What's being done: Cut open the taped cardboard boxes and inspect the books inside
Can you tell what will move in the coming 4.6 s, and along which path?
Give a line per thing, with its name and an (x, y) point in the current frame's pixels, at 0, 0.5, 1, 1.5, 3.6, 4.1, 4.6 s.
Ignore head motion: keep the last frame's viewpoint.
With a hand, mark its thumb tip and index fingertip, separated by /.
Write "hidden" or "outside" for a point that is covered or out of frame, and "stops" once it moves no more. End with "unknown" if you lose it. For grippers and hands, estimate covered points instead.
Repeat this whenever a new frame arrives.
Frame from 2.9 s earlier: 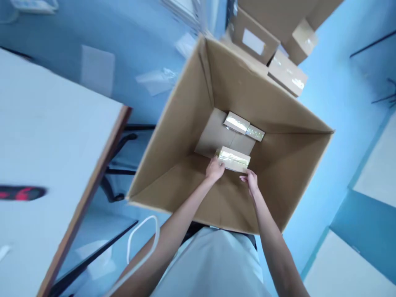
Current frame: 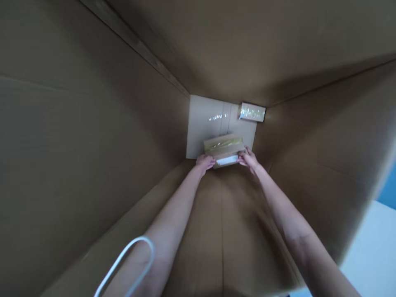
medium taped cardboard box: (225, 151) (191, 216) hidden hidden hidden hidden outside
small taped cardboard box: (252, 112) (252, 112) (252, 112) (252, 112) (251, 112) (236, 133) (226, 141)
right hand: (238, 154)/(243, 145) outside/(295, 200) unknown

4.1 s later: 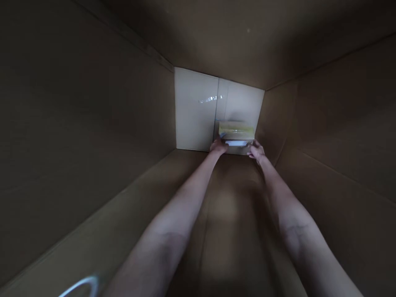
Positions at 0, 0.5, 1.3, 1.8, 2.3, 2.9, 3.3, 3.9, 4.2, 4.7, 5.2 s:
small taped cardboard box: (236, 134) (181, 226) hidden hidden hidden hidden hidden hidden hidden hidden hidden
right hand: (247, 146)/(250, 139) (248, 247)/(261, 194) unknown

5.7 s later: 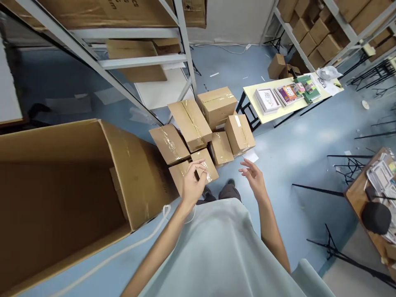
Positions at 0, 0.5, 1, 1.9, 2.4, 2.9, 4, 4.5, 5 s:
large taped cardboard box: (217, 106) (217, 106) (218, 97) (98, 258) outside hidden hidden hidden hidden
left hand: (205, 169)/(205, 169) (210, 115)/(200, 113) (211, 106)/(202, 105) outside unknown
right hand: (242, 167)/(242, 159) (233, 101)/(235, 102) (230, 95)/(231, 95) (144, 213)/(150, 176) unknown

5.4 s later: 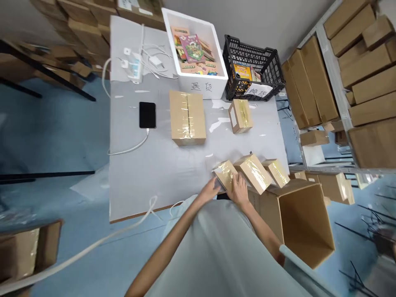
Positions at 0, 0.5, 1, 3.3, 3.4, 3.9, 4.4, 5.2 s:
small flat taped cardboard box: (276, 172) (276, 172) (276, 172) (272, 170) (271, 168) (242, 164) (223, 165) (229, 165)
medium taped cardboard box: (253, 173) (253, 173) (249, 168) (260, 113) stops
small taped cardboard box: (226, 176) (223, 129) (243, 125) stops
left hand: (221, 183)/(219, 172) (216, 139)/(212, 129) (244, 171)/(234, 161) (235, 134)/(232, 133) (235, 137)/(232, 137) (219, 170)/(216, 167) (213, 178)/(209, 174) (213, 174)/(209, 169)
right hand: (227, 190)/(233, 172) (217, 141)/(221, 131) (247, 182)/(256, 165) (271, 176)/(282, 165) (271, 177)/(281, 164) (248, 176)/(247, 160) (232, 166)/(233, 153) (243, 167)/(239, 160)

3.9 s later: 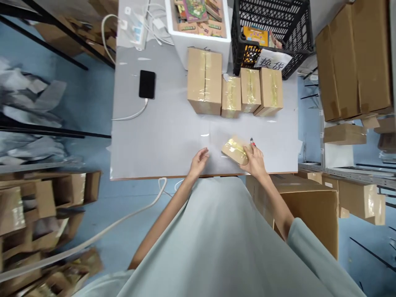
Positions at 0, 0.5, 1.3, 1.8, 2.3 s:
small flat taped cardboard box: (236, 151) (216, 149) stops
left hand: (209, 153)/(208, 149) (202, 160)/(201, 156) (201, 156)/(198, 150) (204, 162)/(198, 152) unknown
right hand: (241, 165)/(243, 147) (225, 152)/(231, 138) (234, 154)/(234, 146) (236, 155)/(234, 150) (233, 158)/(231, 154)

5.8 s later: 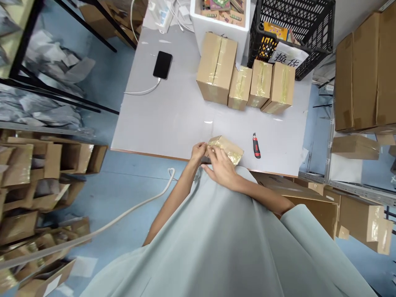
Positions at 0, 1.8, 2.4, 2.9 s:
small flat taped cardboard box: (226, 150) (219, 138) stops
medium taped cardboard box: (280, 88) (301, 91) (300, 88) (300, 88)
small taped cardboard box: (240, 87) (262, 89) stops
large taped cardboard box: (217, 68) (241, 73) (242, 68) (242, 68)
small taped cardboard box with label: (260, 84) (281, 87) stops
red and black utility knife: (256, 146) (256, 146) (255, 139) (217, 138)
right hand: (201, 164)/(203, 146) (281, 114)/(302, 114) (254, 145)/(256, 139) (215, 141)/(215, 137)

